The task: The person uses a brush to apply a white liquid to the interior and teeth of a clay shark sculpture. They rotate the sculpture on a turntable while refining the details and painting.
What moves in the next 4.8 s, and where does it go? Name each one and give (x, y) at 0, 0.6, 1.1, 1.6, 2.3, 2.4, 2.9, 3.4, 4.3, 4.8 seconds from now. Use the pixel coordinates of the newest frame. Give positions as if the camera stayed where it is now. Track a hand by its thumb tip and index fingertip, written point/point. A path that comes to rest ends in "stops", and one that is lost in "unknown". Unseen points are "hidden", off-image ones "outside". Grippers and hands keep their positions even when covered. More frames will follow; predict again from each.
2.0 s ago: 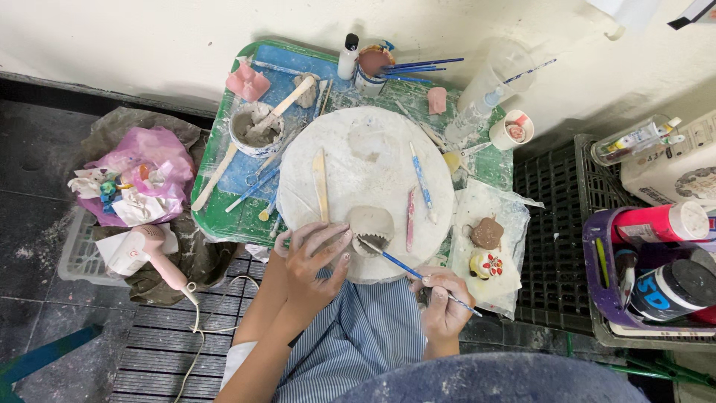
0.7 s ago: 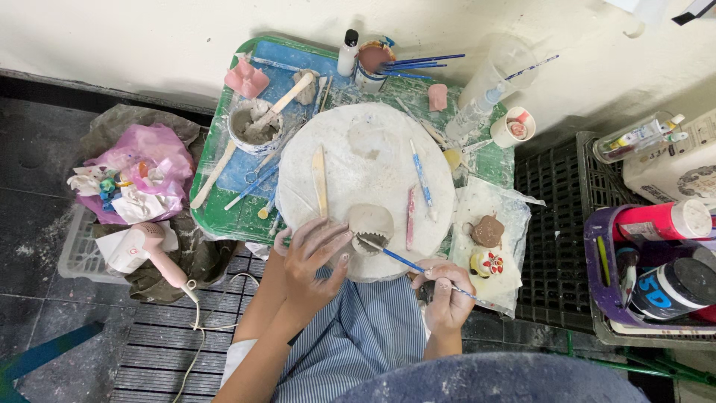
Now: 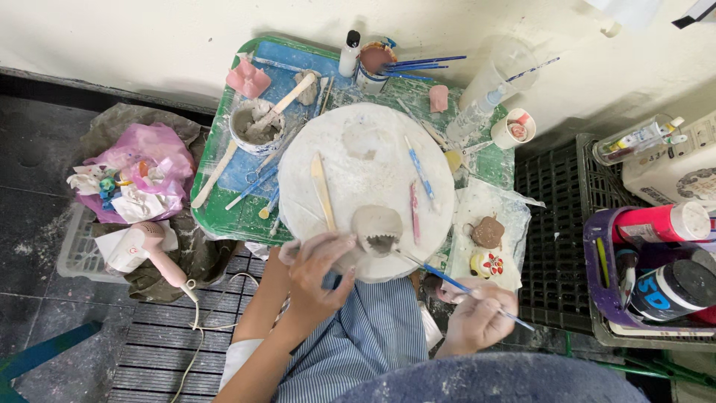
blue paintbrush: (462, 288) (451, 297) (457, 290) (458, 291) (464, 289) (466, 291) (466, 290) (473, 289) (470, 289) (477, 289)
gray clay shark sculpture: (377, 229) (406, 214) stops
right hand: (493, 294)/(477, 288) (467, 311)/(467, 300) (471, 304)/(473, 295) (474, 306)/(475, 296) (484, 305)/(481, 295) (487, 307)/(484, 297) (488, 307)/(482, 296) (492, 304)/(490, 293) (489, 303)/(486, 291) (498, 305)/(496, 294)

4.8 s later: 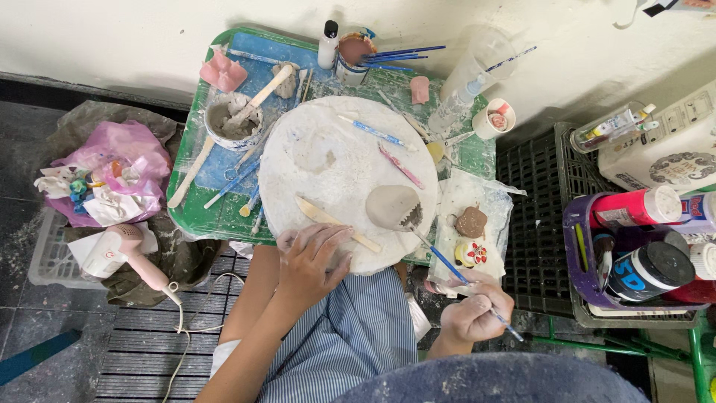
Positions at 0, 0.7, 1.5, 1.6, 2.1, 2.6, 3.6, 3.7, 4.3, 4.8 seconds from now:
blue paintbrush: (464, 281) (454, 282) (470, 291) (476, 291) (480, 302) (459, 289) (403, 284) (402, 284) (406, 278) (400, 294)
gray clay shark sculpture: (394, 208) (394, 208) (394, 208) (391, 209) (386, 213) (357, 223) (335, 214) stops
left hand: (349, 255)/(348, 232) (348, 255)/(347, 232) (347, 254)/(344, 229) (343, 253)/(342, 231) (332, 251)/(334, 230) (329, 260)/(324, 239) (338, 249)/(313, 196) stops
right hand: (486, 296)/(484, 285) (470, 295)/(469, 284) (490, 304)/(489, 293) (499, 306)/(496, 295) (505, 317)/(494, 298) (478, 297)/(475, 290) (418, 297)/(416, 286) (419, 295)/(414, 285) (422, 288)/(418, 278) (403, 300)/(404, 288)

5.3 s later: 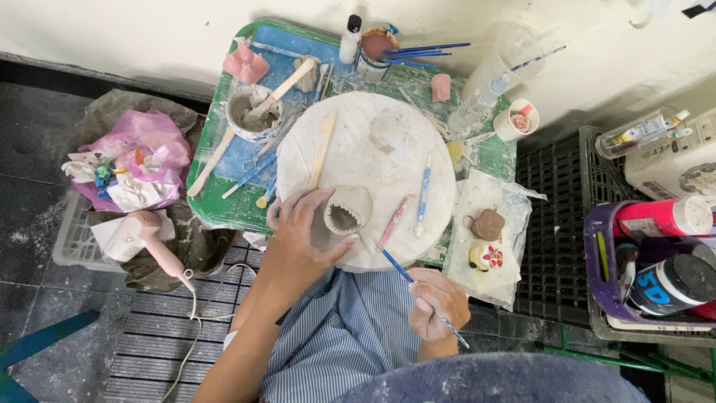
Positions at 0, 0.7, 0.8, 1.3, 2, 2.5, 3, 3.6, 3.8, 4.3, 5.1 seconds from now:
blue paintbrush: (413, 285) (412, 284) (413, 284) (410, 282) (408, 275) (408, 275) (410, 276) (415, 274) (412, 274) (421, 273) (432, 270)
right hand: (420, 292)/(421, 283) (419, 289)/(420, 280) (420, 289)/(420, 280) (407, 280)/(410, 275) (402, 269)/(406, 269) (401, 271)/(405, 268) (406, 273)/(408, 270) (415, 269)/(414, 269) (412, 271)/(411, 268) (423, 275)/(420, 269) (439, 272)/(430, 267)

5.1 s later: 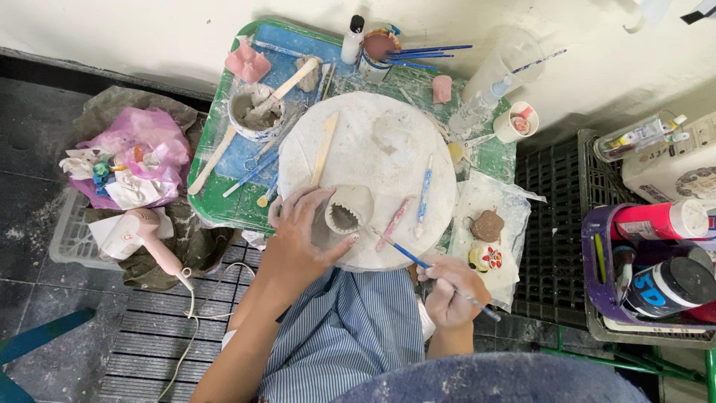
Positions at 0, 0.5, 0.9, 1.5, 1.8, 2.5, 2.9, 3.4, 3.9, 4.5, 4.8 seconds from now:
blue paintbrush: (433, 271) (431, 266) (430, 254) (428, 263) (423, 262) (423, 270) (420, 275) (411, 276) (415, 271) (423, 270) (408, 255)
gray clay shark sculpture: (350, 209) (350, 209) (350, 209) (350, 209) (350, 209) (350, 209) (350, 209) (350, 209) (350, 209) (342, 209) (335, 200)
left hand: (352, 245)/(330, 192) (352, 241)/(329, 190) (350, 243)/(328, 191) (351, 243)/(328, 193) (352, 242)/(328, 191) (352, 242)/(327, 193) (354, 245)/(328, 194) (355, 243)/(328, 194) (353, 244)/(327, 194) (346, 242)/(325, 192) (335, 236)/(322, 180)
right hand: (440, 273)/(431, 268) (442, 267)/(431, 262) (451, 260)/(440, 254) (441, 265)/(432, 260) (438, 264)/(427, 258) (430, 268)/(423, 262) (428, 275)/(422, 270) (414, 273)/(411, 270) (419, 266)/(415, 264) (439, 276)/(432, 269) (429, 261)/(421, 257)

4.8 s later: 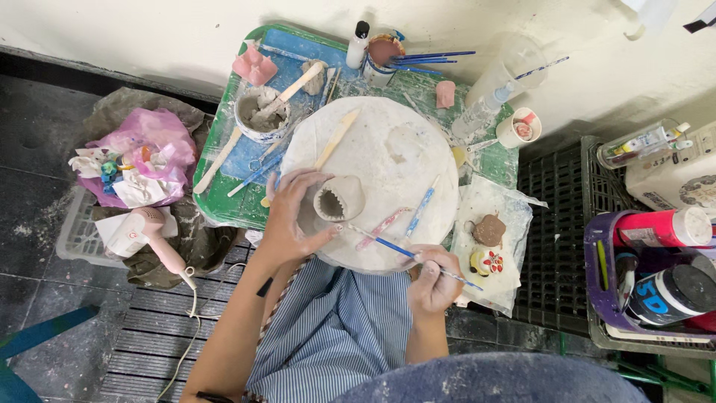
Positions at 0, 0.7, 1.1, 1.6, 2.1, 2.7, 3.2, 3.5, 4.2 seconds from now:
blue paintbrush: (411, 255) (414, 252) (448, 258) (483, 277) (480, 283) (465, 280) (470, 273) (473, 275) (521, 285)
gray clay shark sculpture: (339, 199) (335, 196) (330, 193) (387, 219) (409, 210) (411, 206) (411, 206) (411, 206) (407, 210)
left hand: (338, 235)/(326, 179) (335, 233)/(323, 175) (330, 226)/(323, 172) (350, 257)/(338, 215) (370, 255)/(360, 213) (374, 257)/(362, 214) (374, 259)/(362, 216) (375, 260)/(363, 216) (364, 253)/(349, 205)
right hand: (432, 261)/(424, 257) (426, 257)/(420, 252) (464, 267)/(457, 257) (501, 283)/(497, 283) (493, 286)/(489, 282) (465, 277)/(463, 270) (471, 268)/(466, 262) (475, 273)/(472, 264) (536, 293)/(530, 284)

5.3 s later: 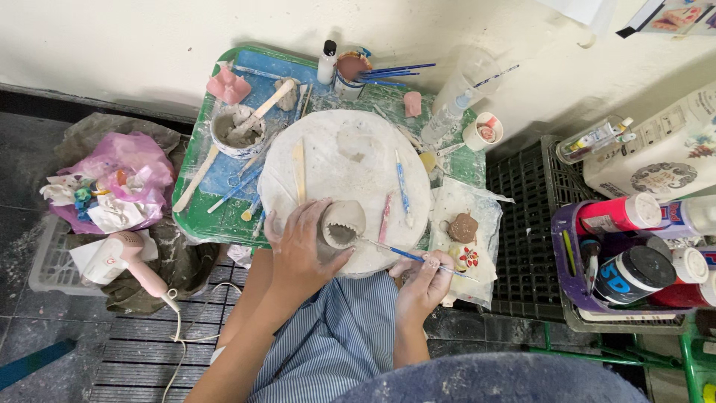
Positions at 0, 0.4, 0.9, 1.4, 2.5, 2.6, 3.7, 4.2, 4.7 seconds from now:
blue paintbrush: (416, 259) (416, 254) (416, 259) (417, 261) (440, 272) (435, 272) (377, 286) stops
gray clay shark sculpture: (342, 224) (341, 225) (341, 225) (341, 225) (341, 225) (342, 225) (323, 216) stops
left hand: (352, 251)/(325, 202) (350, 251)/(326, 202) (347, 253)/(325, 203) (345, 252)/(323, 204) (345, 255)/(321, 207) (344, 255)/(321, 207) (331, 245)/(301, 198) stops
right hand: (434, 259)/(428, 257) (429, 252)/(422, 249) (420, 256)/(420, 255) (424, 258)/(423, 255) (447, 269)/(444, 266) (442, 269)/(439, 267) (370, 283)/(387, 281) (367, 291)/(384, 288) (366, 293)/(384, 288)

